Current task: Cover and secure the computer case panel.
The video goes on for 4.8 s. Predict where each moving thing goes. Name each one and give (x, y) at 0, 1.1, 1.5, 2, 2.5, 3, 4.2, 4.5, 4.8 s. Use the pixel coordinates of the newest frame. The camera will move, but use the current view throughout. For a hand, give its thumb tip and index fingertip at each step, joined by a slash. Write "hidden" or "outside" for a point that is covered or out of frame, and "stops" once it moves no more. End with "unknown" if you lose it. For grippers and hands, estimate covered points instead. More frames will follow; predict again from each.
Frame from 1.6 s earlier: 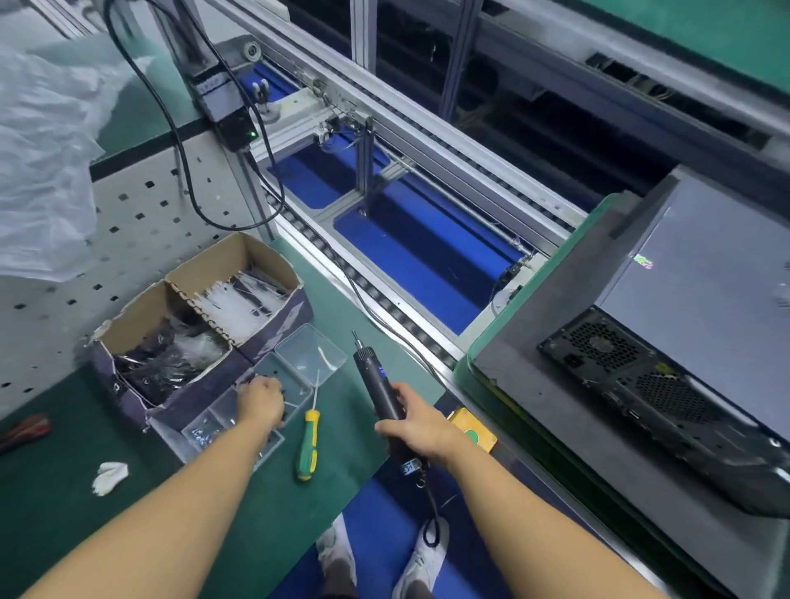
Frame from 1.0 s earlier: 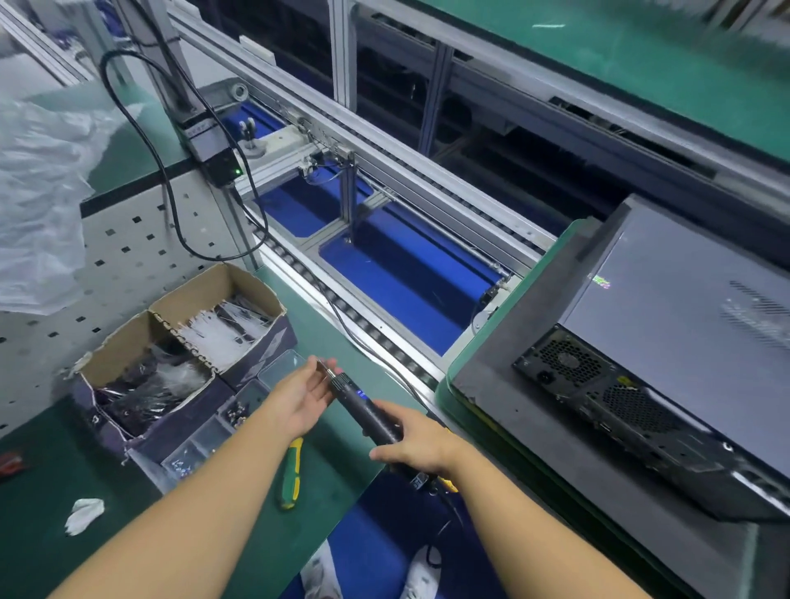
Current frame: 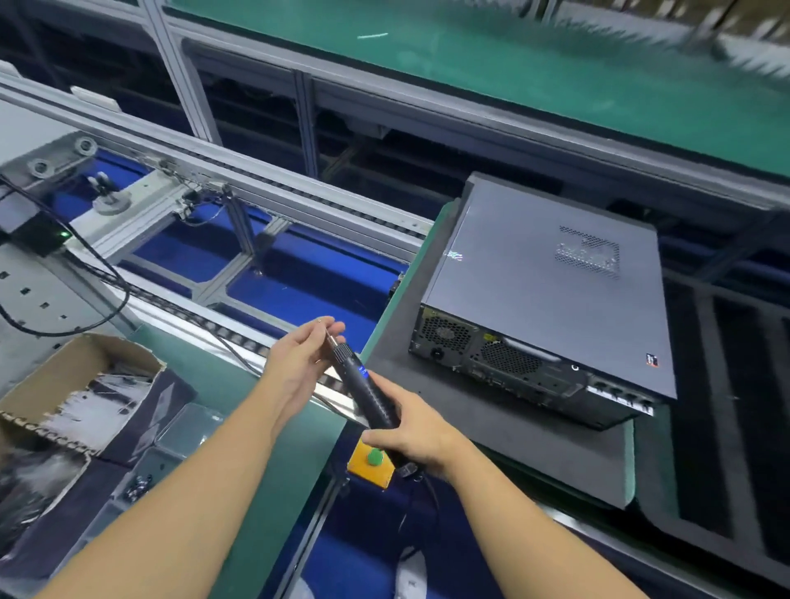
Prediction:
black electric screwdriver: (369, 400) (601, 517) (652, 536) (649, 512) (648, 513) (653, 510) (651, 511) (652, 514) (655, 517)
left hand: (322, 330)/(333, 326) (620, 385)/(597, 377) (633, 385)/(654, 355) (637, 380)/(655, 352) (643, 388)/(652, 354) (652, 390)/(649, 352) (642, 392)/(650, 353) (623, 387)/(624, 383) (639, 398)/(639, 411)
right hand: (363, 436)/(357, 373) (568, 522)/(622, 465) (626, 539)/(680, 485) (625, 520)/(666, 464) (627, 520)/(673, 466) (626, 517)/(678, 462) (624, 508)/(670, 458) (627, 517)/(671, 461) (629, 523)/(676, 468)

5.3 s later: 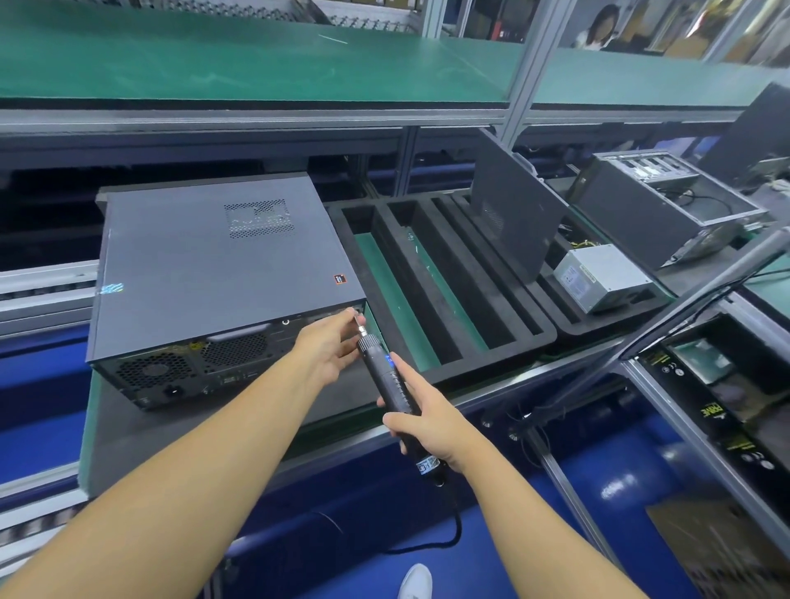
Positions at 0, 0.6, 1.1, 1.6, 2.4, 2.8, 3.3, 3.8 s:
black electric screwdriver: (395, 395) (211, 457) outside (42, 556) (418, 298) (473, 298) (467, 305) (471, 295)
left hand: (360, 315)/(362, 317) (68, 412)/(67, 421) outside outside (363, 301)/(384, 302) (409, 314)/(413, 314) (396, 328)/(400, 334) (417, 300)/(423, 300)
right hand: (382, 416)/(388, 350) (200, 487)/(183, 418) outside outside/(3, 528) (408, 320)/(398, 286) (467, 314)/(461, 285) (463, 316)/(457, 291) (466, 307)/(458, 279)

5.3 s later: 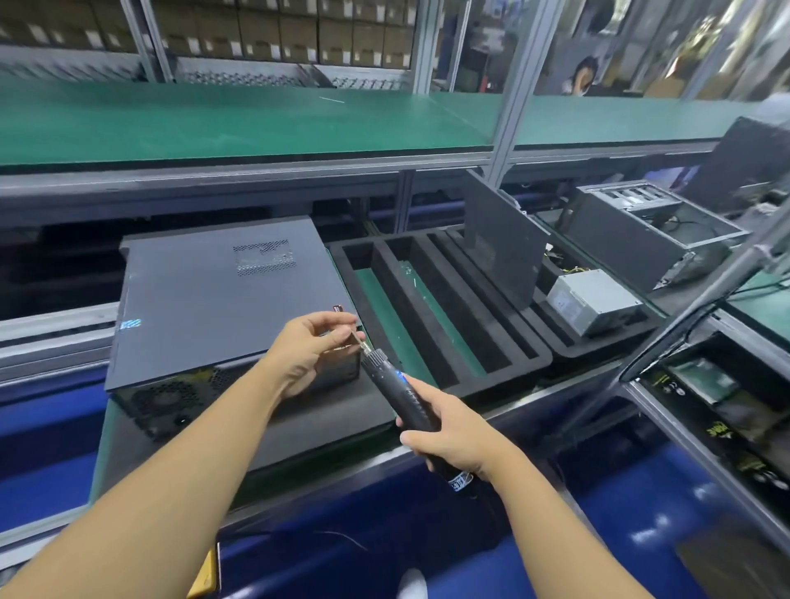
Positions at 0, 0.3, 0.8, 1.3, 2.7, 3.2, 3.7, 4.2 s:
black electric screwdriver: (407, 405) (400, 413) (389, 428) (384, 415) (378, 405) (433, 390) (463, 344) (454, 341)
small black screw: (358, 327) (351, 334) (353, 347) (352, 337) (347, 330) hidden hidden hidden
left hand: (349, 332)/(355, 323) (349, 333)/(353, 322) (314, 336)/(309, 314) (334, 336)/(328, 309) (333, 332)/(327, 308) (371, 318)/(378, 312) (396, 335)/(407, 340) (387, 355)/(390, 357)
right hand: (402, 436)/(389, 372) (392, 443)/(386, 375) (369, 451)/(380, 388) (368, 432)/(382, 375) (360, 420)/(374, 363) (417, 407)/(424, 357) (453, 358)/(454, 323) (447, 351)/(442, 325)

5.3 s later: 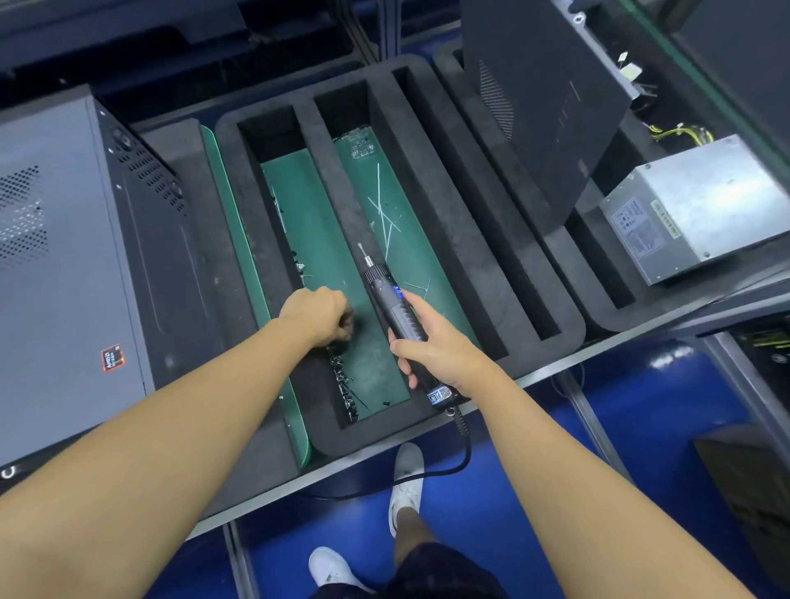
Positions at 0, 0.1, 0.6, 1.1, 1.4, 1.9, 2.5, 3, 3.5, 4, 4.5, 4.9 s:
black electric screwdriver: (406, 329) (404, 325) (405, 327) (404, 327) (403, 329) (402, 328) (409, 332) (354, 421) outside outside outside outside
small black screw: hidden hidden hidden hidden hidden hidden hidden (279, 283) (114, 475) outside outside outside
left hand: (344, 333)/(341, 332) (345, 331)/(343, 332) (349, 376)/(355, 364) (350, 366)/(359, 365) (340, 349)/(348, 344) (350, 366)/(358, 363) (360, 309)/(360, 310) (274, 281)/(285, 275) (103, 473)/(128, 465) outside outside outside
right hand: (392, 347)/(387, 291) (392, 348)/(387, 291) (391, 348)/(387, 292) (391, 349)/(388, 291) (391, 351)/(390, 292) (391, 349)/(390, 292) (390, 355)/(390, 294) (335, 460)/(327, 359) outside/(181, 596) outside outside outside

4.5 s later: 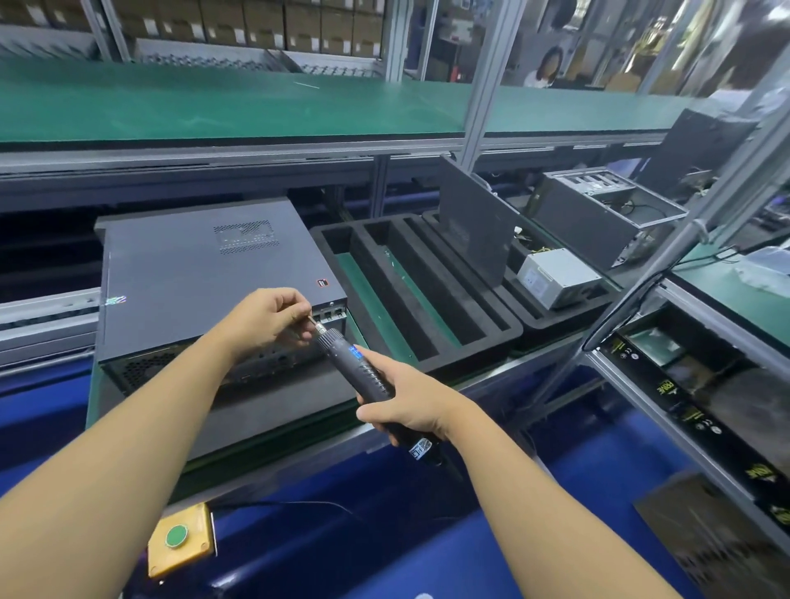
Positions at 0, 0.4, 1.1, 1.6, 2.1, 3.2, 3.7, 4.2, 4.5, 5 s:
black electric screwdriver: (370, 388) (356, 389) (237, 438) (227, 431) (222, 433) (210, 429) (210, 429) (227, 445) (233, 445) (143, 519)
left hand: (306, 306)/(306, 322) (298, 304)/(301, 323) (195, 344)/(208, 349) (197, 350)/(208, 353) (192, 349)/(201, 352) (187, 351)/(209, 363) (193, 348)/(201, 348) (192, 343)/(197, 350) (189, 345)/(195, 350) (97, 463)/(120, 470)
right hand: (361, 414)/(344, 348) (343, 417)/(335, 345) (205, 468)/(213, 393) (193, 459)/(218, 380) (188, 457)/(214, 380) (172, 454)/(201, 370) (168, 453)/(195, 378) (187, 469)/(217, 391) (194, 471)/(223, 393) (104, 547)/(118, 467)

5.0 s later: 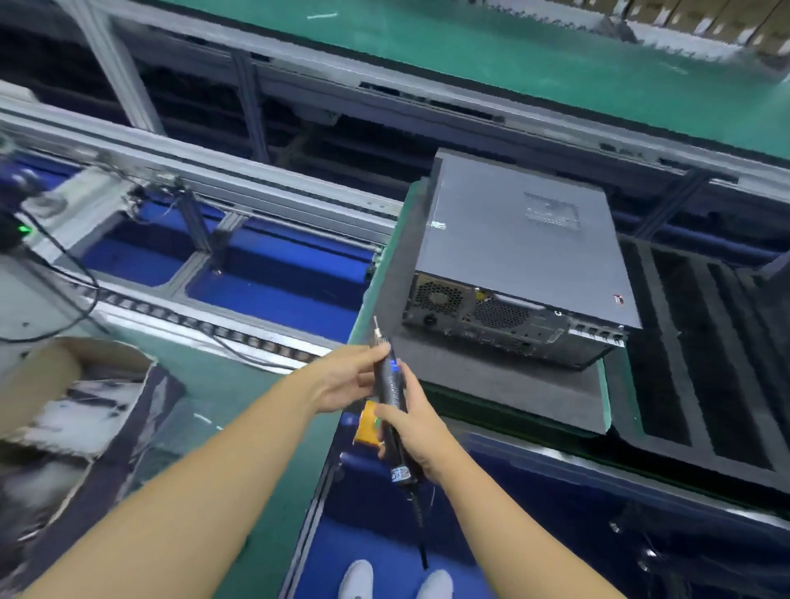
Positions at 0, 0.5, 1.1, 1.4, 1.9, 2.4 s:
black electric screwdriver: (391, 404) (272, 433) (279, 447) (274, 441) stops
left hand: (393, 347)/(395, 359) (251, 420)/(258, 410) (258, 403)/(265, 397) (326, 394)/(339, 392) (348, 432)/(362, 438) (338, 427)/(347, 434)
right hand: (374, 409)/(396, 357) (257, 443)/(265, 418) (285, 433)/(294, 412) (380, 402)/(373, 387) (401, 450)/(386, 420) (403, 447)/(385, 425)

